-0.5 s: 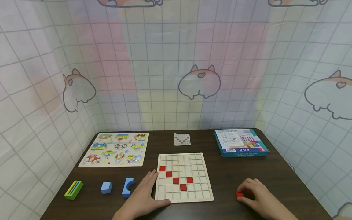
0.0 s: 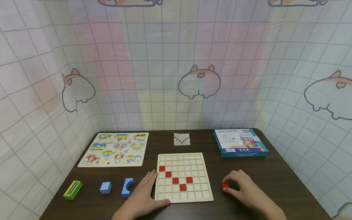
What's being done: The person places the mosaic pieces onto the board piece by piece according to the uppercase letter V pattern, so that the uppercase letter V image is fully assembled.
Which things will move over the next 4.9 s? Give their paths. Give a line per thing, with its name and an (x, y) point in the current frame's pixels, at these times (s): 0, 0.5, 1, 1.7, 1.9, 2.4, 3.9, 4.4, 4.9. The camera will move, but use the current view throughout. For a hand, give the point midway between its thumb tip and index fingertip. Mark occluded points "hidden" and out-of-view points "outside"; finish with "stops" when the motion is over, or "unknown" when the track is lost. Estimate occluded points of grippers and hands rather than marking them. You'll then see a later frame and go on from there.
red square mosaic tile: (225, 186) (215, 179) (204, 173) (196, 172) stops
right hand: (220, 183) (210, 177) (200, 171) (192, 171) (191, 170) (192, 170) (213, 176) (222, 182) (231, 184)

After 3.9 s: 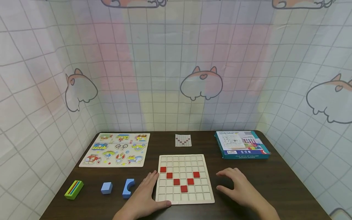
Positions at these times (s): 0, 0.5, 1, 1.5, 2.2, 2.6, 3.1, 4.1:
red square mosaic tile: (253, 194) (253, 194) (253, 194) (253, 194) (251, 199) (240, 191) (228, 182) hidden
right hand: (214, 177) (223, 184) (233, 186) (239, 190) (243, 195) (233, 187) (222, 179) unknown

